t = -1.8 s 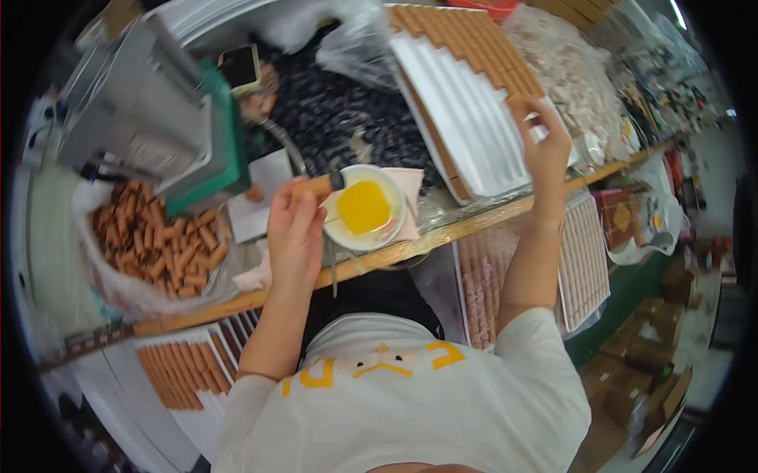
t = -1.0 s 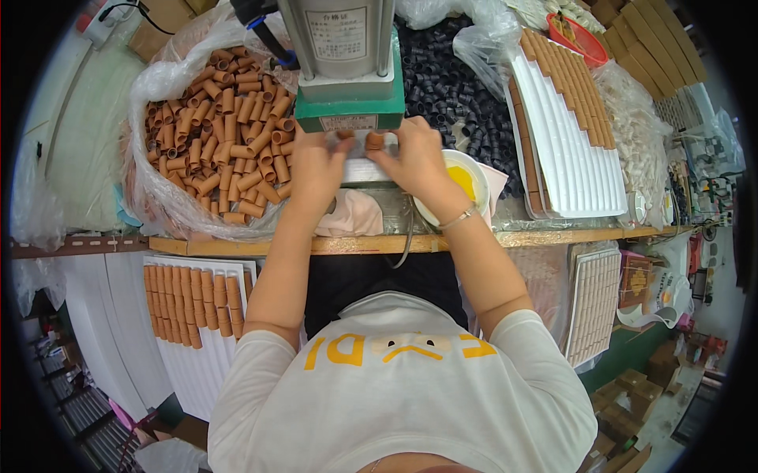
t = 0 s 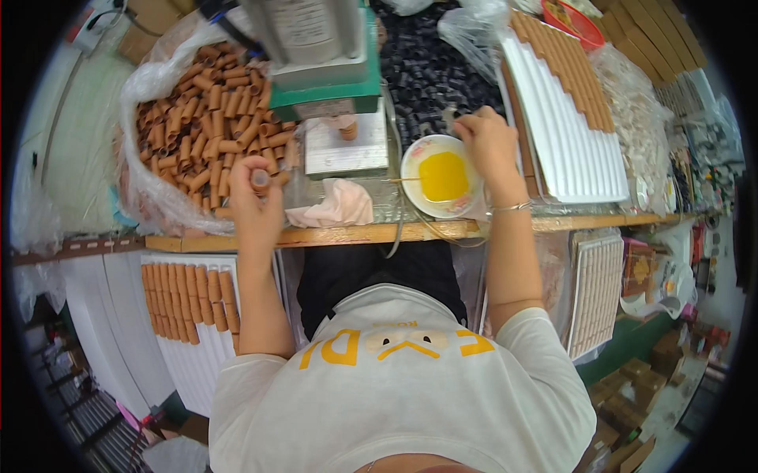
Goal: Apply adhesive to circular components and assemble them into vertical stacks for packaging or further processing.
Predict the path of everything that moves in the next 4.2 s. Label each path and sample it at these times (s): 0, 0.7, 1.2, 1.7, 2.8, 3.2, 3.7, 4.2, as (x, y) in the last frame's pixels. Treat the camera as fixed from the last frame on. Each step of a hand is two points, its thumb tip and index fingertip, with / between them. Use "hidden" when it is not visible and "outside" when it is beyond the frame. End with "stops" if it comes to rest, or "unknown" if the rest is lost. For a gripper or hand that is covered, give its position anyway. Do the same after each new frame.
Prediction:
brown tube assembly: (261, 181) (272, 209) (346, 179) (376, 186) (340, 197) (286, 149) (287, 220) (339, 231)
brown tube assembly: (347, 127) (347, 127) (347, 127) (347, 127) (347, 127) (307, 133) (317, 209) (376, 235)
brown tube assembly: hidden (309, 190) (376, 167) (393, 165) (371, 174) (350, 127) (384, 163) (408, 210)
black plastic ring: hidden (455, 151) (435, 169) (404, 172) hidden hidden hidden hidden
left hand: (279, 179)/(266, 160) (309, 204)/(307, 181) (374, 161)/(377, 140) (375, 167)/(386, 157) (367, 184)/(355, 156) (319, 138)/(309, 118) (317, 217)/(335, 193) (368, 248)/(394, 221)
right hand: (455, 128)/(459, 124) (460, 159)/(464, 152) (441, 183)/(445, 170) (471, 175)/(479, 153) (390, 196)/(384, 164) (350, 141)/(357, 126) (381, 185)/(387, 166) (405, 228)/(400, 202)

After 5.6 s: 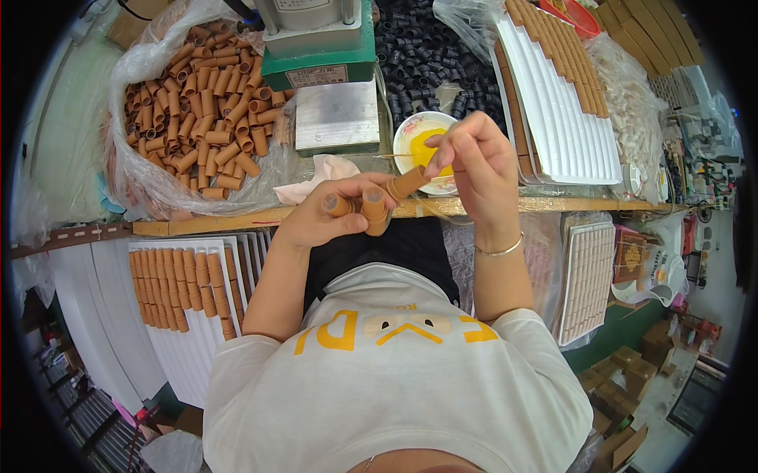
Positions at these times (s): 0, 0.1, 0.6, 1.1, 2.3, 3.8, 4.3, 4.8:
brown tube assembly: (335, 206) (337, 210) (332, 208) (323, 193) (331, 201) (274, 187) (369, 176) (361, 161)
brown tube assembly: (374, 209) (376, 217) (367, 214) (354, 195) (367, 202) (284, 171) (384, 163) (376, 147)
brown tube assembly: (407, 183) (416, 198) (407, 198) (393, 174) (335, 100) stops
brown tube assembly: hidden hidden hidden hidden hidden (306, 160) (403, 155) (399, 143)
black plastic ring: hidden hidden hidden hidden hidden (452, 99) (430, 142) (401, 138)
left hand: (367, 226)/(388, 198) (368, 236)/(392, 212) (360, 232)/(385, 214) (344, 208)/(370, 191) (365, 219)/(369, 188) (316, 178)/(299, 137) (388, 169)/(387, 152) (391, 160)/(383, 141)
right hand: (457, 135)/(451, 143) (458, 122)/(451, 132) (514, 132)/(511, 144) (463, 256)/(472, 236) (384, 205)/(373, 181) (455, 104)/(460, 99) (437, 156)/(444, 148) (575, 101)/(590, 106)

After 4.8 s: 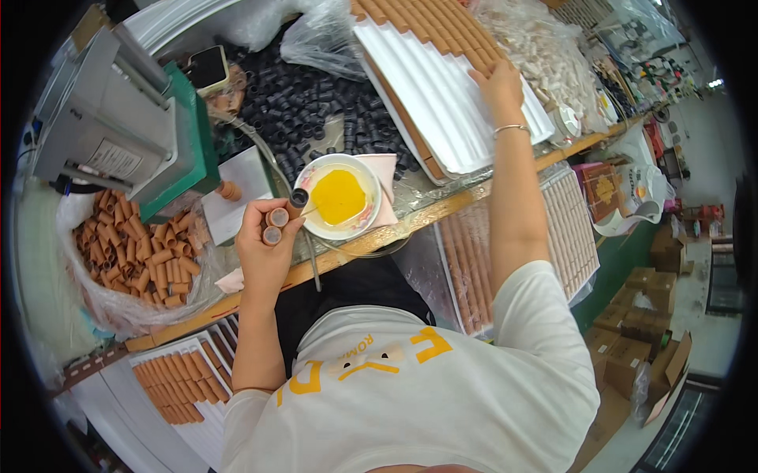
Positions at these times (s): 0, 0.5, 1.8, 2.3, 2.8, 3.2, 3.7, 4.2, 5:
brown tube assembly: (272, 235) (266, 246) (218, 297) hidden hidden hidden hidden hidden hidden
brown tube assembly: (278, 218) (272, 229) (223, 279) hidden hidden hidden hidden hidden hidden
brown tube assembly: (229, 190) (229, 190) (238, 275) hidden hidden hidden hidden hidden hidden
brown tube assembly: (295, 207) (277, 218) (227, 190) stops
black plastic ring: (300, 197) (288, 213) hidden hidden hidden hidden hidden hidden hidden
white ceramic mug: (565, 124) (565, 124) (565, 124) (565, 124) (565, 124) (565, 124) (565, 124) (557, 132) (582, 260)
white ceramic mug lid: (568, 119) (568, 119) (568, 119) (568, 119) (568, 119) (568, 119) (568, 119) (565, 125) (607, 259)
left hand: (299, 222)/(284, 208) (269, 234)/(263, 218) (250, 283)/(230, 271) (214, 386)/(197, 379) (199, 415)/(190, 413) (207, 428)/(194, 421) (213, 338)/(194, 335) (315, 240)/(307, 228) (609, 289)/(627, 240)
right hand: (476, 71)/(495, 69) (323, 209)/(314, 192) (247, 266)/(246, 249) (268, 309)/(279, 299) (305, 278)/(316, 272) (335, 260)/(344, 258) (562, 144)/(573, 150) (565, 138)/(554, 146) (607, 266)/(595, 285)

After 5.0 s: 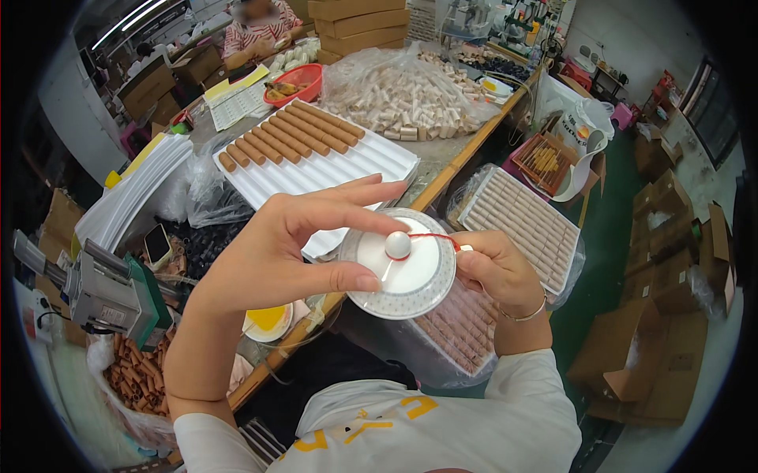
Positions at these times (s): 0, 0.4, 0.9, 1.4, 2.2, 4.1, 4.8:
white ceramic mug: (400, 272) (364, 342) (307, 349) (281, 389) (240, 360) (360, 288) (402, 214)
white ceramic mug lid: (398, 260) (363, 290) (407, 119) (412, 88) (432, 70) (332, 239) (401, 192)
left hand: (373, 292)/(393, 230) (369, 239)/(393, 225) (123, 101)/(235, 80) (114, 49)/(233, 46) (122, 27)/(239, 27) (344, 215)/(345, 211) (350, 202)/(352, 162)
right hand: (455, 255)/(466, 279) (440, 267)/(439, 275) (438, 312)/(425, 297) (436, 381)/(426, 333) (525, 411)/(497, 317) (409, 217)/(401, 241) (450, 186)/(447, 210)

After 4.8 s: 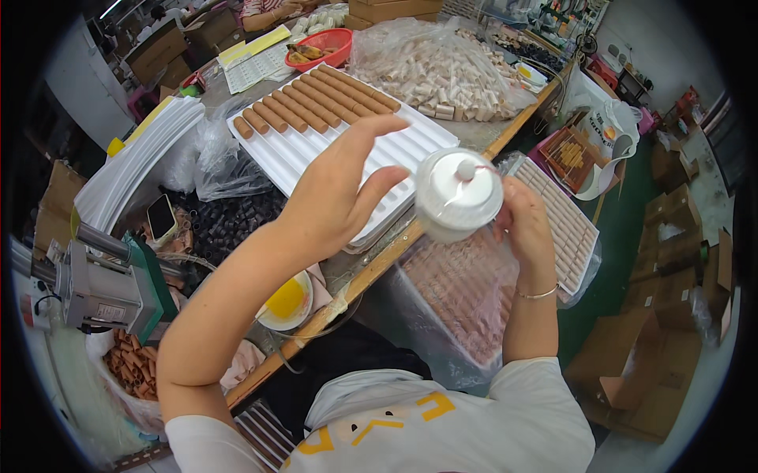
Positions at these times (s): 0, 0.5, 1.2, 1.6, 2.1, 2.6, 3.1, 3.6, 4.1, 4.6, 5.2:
white ceramic mug: (455, 210) (483, 134) (465, 125) stops
white ceramic mug lid: (461, 187) (484, 121) (465, 120) stops
white grooved tray of brown caps: (332, 140) (337, 137) (358, 167) (362, 167) (363, 158) (359, 159) (361, 161) (382, 170) hidden hidden hidden
left hand: (403, 193)/(409, 146) (364, 230)/(367, 208) (408, 272)/(404, 250) (293, 178)/(275, 178) (305, 190)/(299, 173) (309, 189)/(301, 170) (305, 185)/(280, 170) (256, 92)/(237, 82) (238, 94)/(213, 84) (248, 103)/(216, 90) (248, 87)/(205, 83)
right hand: (505, 184)/(498, 209) (503, 139)/(497, 151) (493, 147)/(486, 153) (471, 148)/(470, 143) (464, 148)/(462, 133) (457, 159)/(453, 143) (471, 148)/(470, 133) (516, 166)/(487, 152) unknown

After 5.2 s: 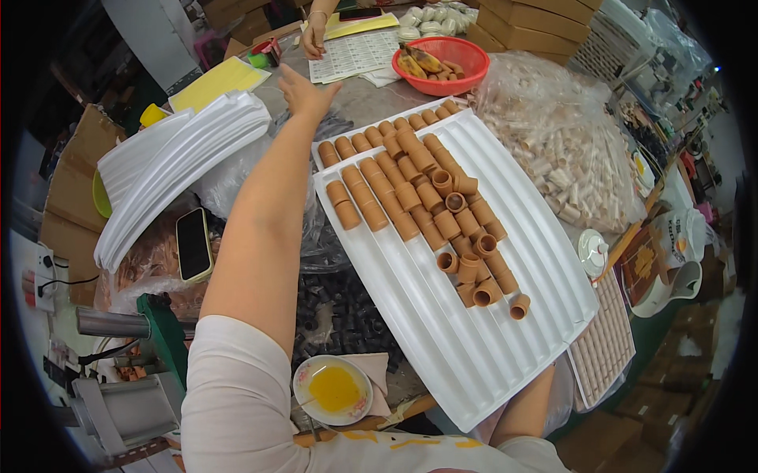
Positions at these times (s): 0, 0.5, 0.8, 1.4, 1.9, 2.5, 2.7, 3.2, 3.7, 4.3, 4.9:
brown tube: hidden hidden hidden hidden hidden hidden hidden (207, 406) (281, 410) (298, 389) (268, 402)
black plastic ring: hidden hidden hidden hidden hidden hidden hidden hidden (317, 384) (304, 382) (281, 396)
white grooved tray of brown caps: hidden hidden hidden hidden (461, 245) (465, 283) stops
left hand: (339, 85)/(280, 65) (362, 117)/(353, 90) (368, 133)/(373, 124) (358, 112)/(354, 105) (425, 240)/(420, 221) (210, 405)/(200, 395) (204, 399)/(189, 385) (216, 412)/(204, 405) (287, 418)/(278, 403) (306, 398)/(297, 383) (275, 409)/(266, 395)

